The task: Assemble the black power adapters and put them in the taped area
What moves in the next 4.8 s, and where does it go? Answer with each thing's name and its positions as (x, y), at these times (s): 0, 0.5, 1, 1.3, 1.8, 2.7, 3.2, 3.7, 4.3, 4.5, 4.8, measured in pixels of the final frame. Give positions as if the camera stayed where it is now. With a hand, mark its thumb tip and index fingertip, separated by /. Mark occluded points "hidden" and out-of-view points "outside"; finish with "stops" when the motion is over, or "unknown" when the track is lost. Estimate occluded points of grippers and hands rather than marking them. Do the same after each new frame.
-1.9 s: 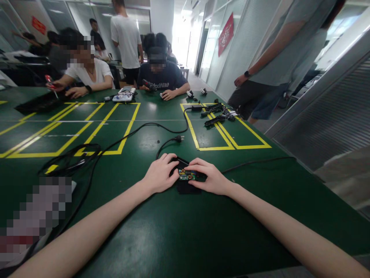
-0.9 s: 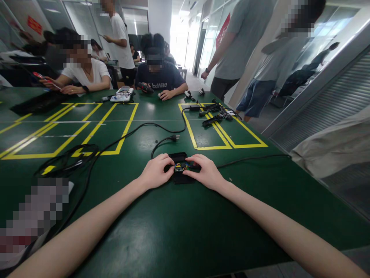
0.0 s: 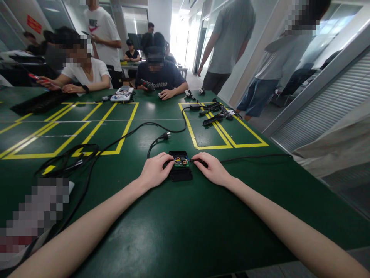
green circuit board with black power cords: (182, 163) (183, 169) stops
left hand: (172, 163)/(172, 164) (178, 177)/(173, 172) (177, 179)/(172, 173) (177, 177)/(172, 173) (174, 173)/(171, 173) (170, 171)/(169, 175) (168, 173)/(170, 173) (168, 172)/(169, 176) (169, 162)/(172, 159) (171, 163)/(172, 164) (171, 164)/(172, 154)
right hand: (193, 163)/(189, 164) (193, 168)/(191, 169) (192, 171)/(190, 171) (191, 171)/(190, 172) (190, 172)/(189, 173) (190, 172)/(191, 174) (187, 179)/(192, 176) (188, 179)/(190, 176) (188, 170)/(184, 162) (188, 167)/(183, 163) (189, 164)/(184, 160)

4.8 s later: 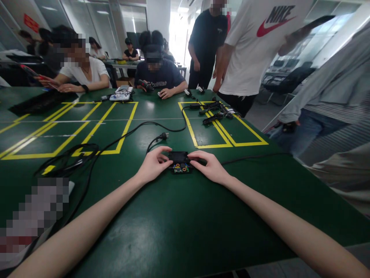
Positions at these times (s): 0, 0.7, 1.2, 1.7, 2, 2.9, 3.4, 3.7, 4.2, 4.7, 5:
black adapter top cover: (179, 157) (181, 158) (181, 159) (181, 160) (182, 160) (182, 166) (184, 168) (184, 172) stops
left hand: (171, 163)/(171, 153) (171, 165)/(172, 155) (172, 164)/(173, 157) (167, 163)/(172, 159) (166, 156)/(172, 159) (170, 155)/(171, 164) (180, 177)/(179, 169) (183, 181)/(181, 171) stops
right hand: (189, 163)/(184, 159) (187, 163)/(185, 156) (188, 161)/(187, 156) (191, 157)/(187, 158) (194, 154)/(188, 157) (190, 158)/(186, 163) (184, 179)/(184, 169) (183, 178)/(182, 171) stops

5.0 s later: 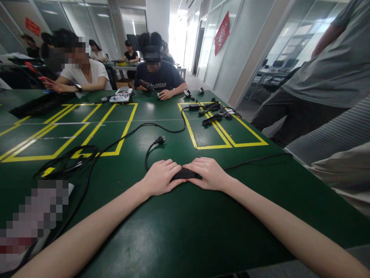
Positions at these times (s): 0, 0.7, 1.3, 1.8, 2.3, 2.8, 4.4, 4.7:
green circuit board with black power cords: hidden hidden hidden hidden hidden hidden (252, 137) (240, 140)
black adapter bottom shell: (184, 177) (183, 171) (183, 171) (193, 162) (221, 150) (242, 140) (240, 142) (236, 144)
black adapter top cover: (184, 173) (183, 167) (183, 167) (193, 158) (221, 146) (242, 137) (252, 141) (234, 138)
left hand: (184, 182)/(179, 174) (182, 177)/(177, 173) (183, 175)/(179, 173) (173, 165)/(175, 153) (174, 171)/(176, 169) stops
right hand: (184, 181)/(181, 172) (188, 174)/(182, 167) (186, 174)/(181, 166) (194, 166)/(186, 154) unknown

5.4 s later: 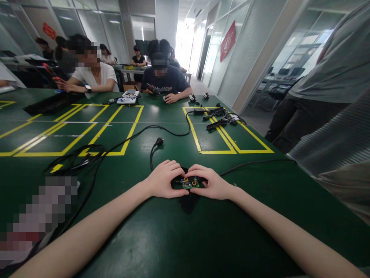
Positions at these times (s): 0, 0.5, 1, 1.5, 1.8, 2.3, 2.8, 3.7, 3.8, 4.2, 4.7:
green circuit board with black power cords: (191, 183) (190, 175) (188, 175) (187, 173) (186, 171) (186, 169) (185, 168) (186, 172) stops
black adapter bottom shell: (189, 202) (189, 202) (189, 202) (189, 202) (189, 202) (189, 202) (189, 202) (187, 178) (186, 177) stops
black adapter top cover: (183, 173) (183, 161) stops
left hand: (187, 195)/(180, 182) (187, 190)/(186, 165) (182, 180)/(180, 179) (178, 174)/(177, 177) (177, 173)/(177, 177) (177, 172)/(177, 175) (175, 169)/(175, 173) (181, 184)/(174, 175) (180, 182)/(173, 175) (178, 178)/(174, 174) (167, 167)/(170, 172)
right hand: (189, 191)/(183, 181) (189, 180)/(186, 172) (191, 187)/(182, 172) (195, 181)/(180, 170) (195, 179)/(180, 169) (191, 178)/(179, 165) (194, 173)/(187, 163) (201, 176)/(198, 178) (200, 176)/(198, 178) (196, 174)/(192, 173) (196, 173)/(190, 173)

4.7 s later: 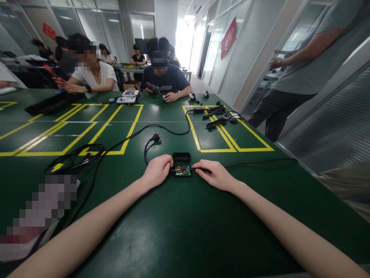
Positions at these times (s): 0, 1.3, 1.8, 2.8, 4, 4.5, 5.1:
black adapter top cover: (182, 157) (181, 156) (184, 160) (184, 162) (184, 163) (184, 163) (184, 168)
left hand: (166, 166)/(169, 171) (171, 163)/(175, 154) (174, 164)/(176, 165) (174, 163)/(174, 158) (170, 159)/(174, 160) (170, 160)/(173, 161) (170, 160)/(173, 163)
right hand: (195, 172)/(189, 172) (193, 174)/(189, 174) (189, 166)/(188, 162) (190, 167)/(189, 160) (191, 167)/(189, 160) (191, 168)/(189, 162) (196, 165)/(190, 160)

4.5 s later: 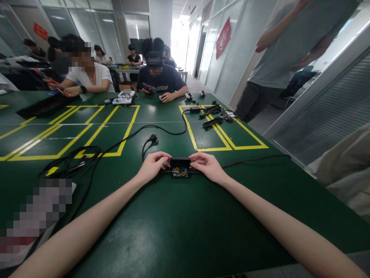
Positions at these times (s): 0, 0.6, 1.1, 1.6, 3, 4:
black adapter top cover: (180, 163) (180, 167) (181, 170) (182, 171) (183, 176) (180, 169)
left hand: (167, 160)/(170, 161) (167, 160)/(170, 163) (176, 171)/(175, 168) (179, 179)/(178, 171) (183, 184)/(177, 175) (182, 177)/(174, 175)
right hand: (188, 167)/(186, 161) (192, 164)/(187, 160) (191, 164)/(187, 161) (183, 178)/(176, 169) (184, 182)/(179, 172) (186, 174)/(180, 168)

